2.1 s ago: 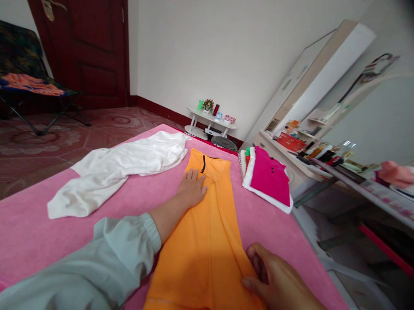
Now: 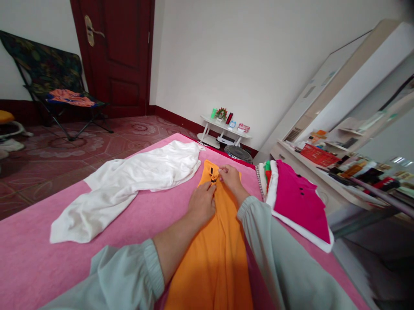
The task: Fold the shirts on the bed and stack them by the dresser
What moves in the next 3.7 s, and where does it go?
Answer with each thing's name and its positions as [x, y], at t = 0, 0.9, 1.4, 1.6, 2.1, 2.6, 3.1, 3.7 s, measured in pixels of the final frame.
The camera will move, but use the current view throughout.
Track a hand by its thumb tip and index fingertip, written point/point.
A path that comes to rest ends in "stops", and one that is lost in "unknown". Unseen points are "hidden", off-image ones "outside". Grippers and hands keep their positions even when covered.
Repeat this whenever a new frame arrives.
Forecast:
orange T-shirt with black collar: [217, 237] [215, 239] [213, 262] [211, 261] [214, 258] [221, 280] [227, 302] [209, 264]
left hand: [212, 199]/[218, 188] [212, 198]/[214, 183] [211, 199]/[215, 186] [215, 211]/[217, 196] [218, 281]/[241, 300] outside outside [213, 237]/[217, 230]
right hand: [221, 171]/[219, 169] [218, 186]/[220, 177] [228, 241]/[227, 218] [229, 249]/[227, 224] [236, 246]/[231, 231] [238, 247]/[233, 233] [237, 249]/[232, 235] [238, 250]/[233, 241]

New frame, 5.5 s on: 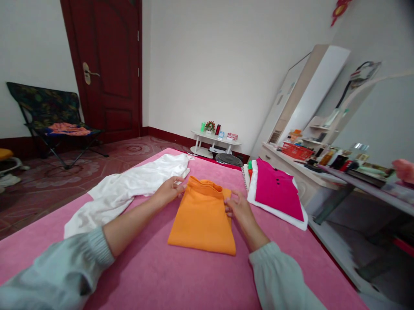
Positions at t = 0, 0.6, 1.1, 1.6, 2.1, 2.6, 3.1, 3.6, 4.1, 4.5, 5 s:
orange T-shirt with black collar: [204, 215] [203, 219] [206, 218] [208, 217] [208, 214] [209, 216] [209, 216] [206, 218] [207, 227] stops
left hand: [189, 186]/[187, 183] [191, 197]/[195, 190] [198, 197]/[199, 187] [215, 222]/[211, 203] [212, 228]/[210, 208] [208, 228]/[210, 211] [208, 229]/[210, 211] [194, 249]/[194, 235] [189, 269]/[186, 258] [197, 197]/[197, 190] [192, 192]/[198, 189]
right hand: [228, 195]/[226, 188] [217, 201]/[214, 192] [228, 202]/[225, 191] [213, 204]/[212, 193] [212, 211]/[214, 199] [214, 214]/[215, 202] [214, 215]/[215, 203] [218, 240]/[220, 236] [226, 271]/[221, 268] [227, 211]/[226, 203] [224, 201]/[224, 193]

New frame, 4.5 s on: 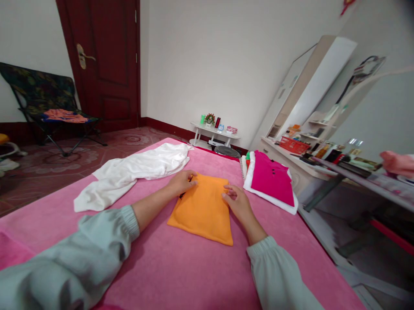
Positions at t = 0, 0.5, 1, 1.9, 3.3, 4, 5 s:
orange T-shirt with black collar: [204, 208] [204, 208] [202, 209] [230, 192] [224, 215] [225, 215] [228, 210]
left hand: [196, 182]/[196, 177] [192, 178]/[198, 175] [190, 179]/[182, 182] [212, 193]/[215, 190] [208, 205]/[207, 195] [212, 207]/[205, 182] [223, 188]/[224, 190]
right hand: [224, 195]/[223, 188] [221, 186]/[222, 179] [211, 196]/[212, 187] [248, 179]/[253, 176] [239, 212]/[240, 196] [237, 214]/[232, 199] [218, 208]/[225, 198]

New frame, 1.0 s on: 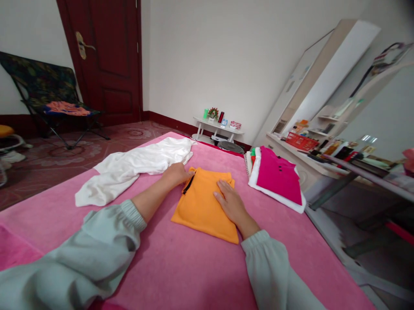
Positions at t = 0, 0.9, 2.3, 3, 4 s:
orange T-shirt with black collar: [206, 205] [236, 189] [229, 212] [230, 213] [234, 207]
left hand: [194, 175]/[186, 178] [218, 190]/[220, 187] [213, 202]/[211, 191] [217, 204]/[209, 178] [230, 185]/[229, 186]
right hand: [216, 193]/[217, 183] [256, 176]/[261, 173] [245, 210]/[246, 193] [243, 212]/[238, 196] [223, 205]/[230, 195]

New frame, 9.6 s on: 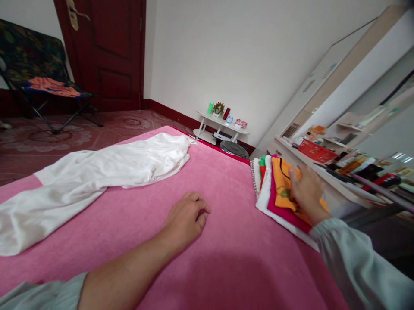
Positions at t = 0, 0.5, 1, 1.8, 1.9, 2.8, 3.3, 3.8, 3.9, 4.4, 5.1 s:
orange T-shirt with black collar: [288, 189] [298, 190] hidden hidden hidden hidden hidden hidden hidden hidden hidden
white long-sleeved shirt: [101, 171] [101, 171] [101, 171] [101, 171] [103, 168] [171, 228] [184, 218] [183, 212] [182, 212] [209, 212] [203, 205]
left hand: [204, 213]/[210, 214] [203, 213]/[209, 214] [202, 214]/[208, 214] [190, 200]/[197, 191] [173, 187]/[179, 173] [225, 215]/[227, 194] [172, 188]/[169, 189] [173, 186]/[169, 189] [172, 184]/[169, 188] [165, 174]/[164, 180] [181, 191]/[177, 195]
right hand: [287, 172]/[294, 166] [293, 192]/[300, 186] [264, 209]/[281, 201] [213, 218]/[209, 211] [214, 219]/[209, 211] [256, 214]/[238, 203] [237, 213]/[236, 205] [197, 227]/[201, 206] [200, 226]/[202, 215] [314, 224]/[313, 224] [205, 245]/[212, 213]

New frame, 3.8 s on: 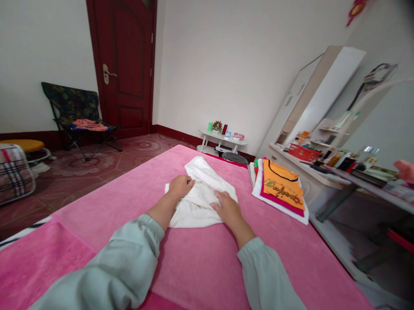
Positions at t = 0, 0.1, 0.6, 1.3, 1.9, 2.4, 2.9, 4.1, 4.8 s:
white long-sleeved shirt: [202, 196] [202, 196] [219, 189] [215, 189] [215, 190] [232, 219] [239, 202] [232, 195] [233, 181]
left hand: [194, 181]/[191, 185] [194, 180]/[191, 184] [189, 173]/[188, 179] [201, 181]/[198, 186] [222, 180]/[221, 172] [243, 280]/[255, 274] [224, 207]/[234, 204] [206, 182]/[199, 189] [191, 150]/[195, 150]
right hand: [213, 204]/[214, 192] [215, 203]/[215, 197] [281, 190]/[282, 192] [219, 213]/[221, 196] [227, 177]/[218, 180] [230, 195]/[232, 184] [277, 184]/[278, 190] [260, 192]/[260, 193] [273, 178]/[273, 173]

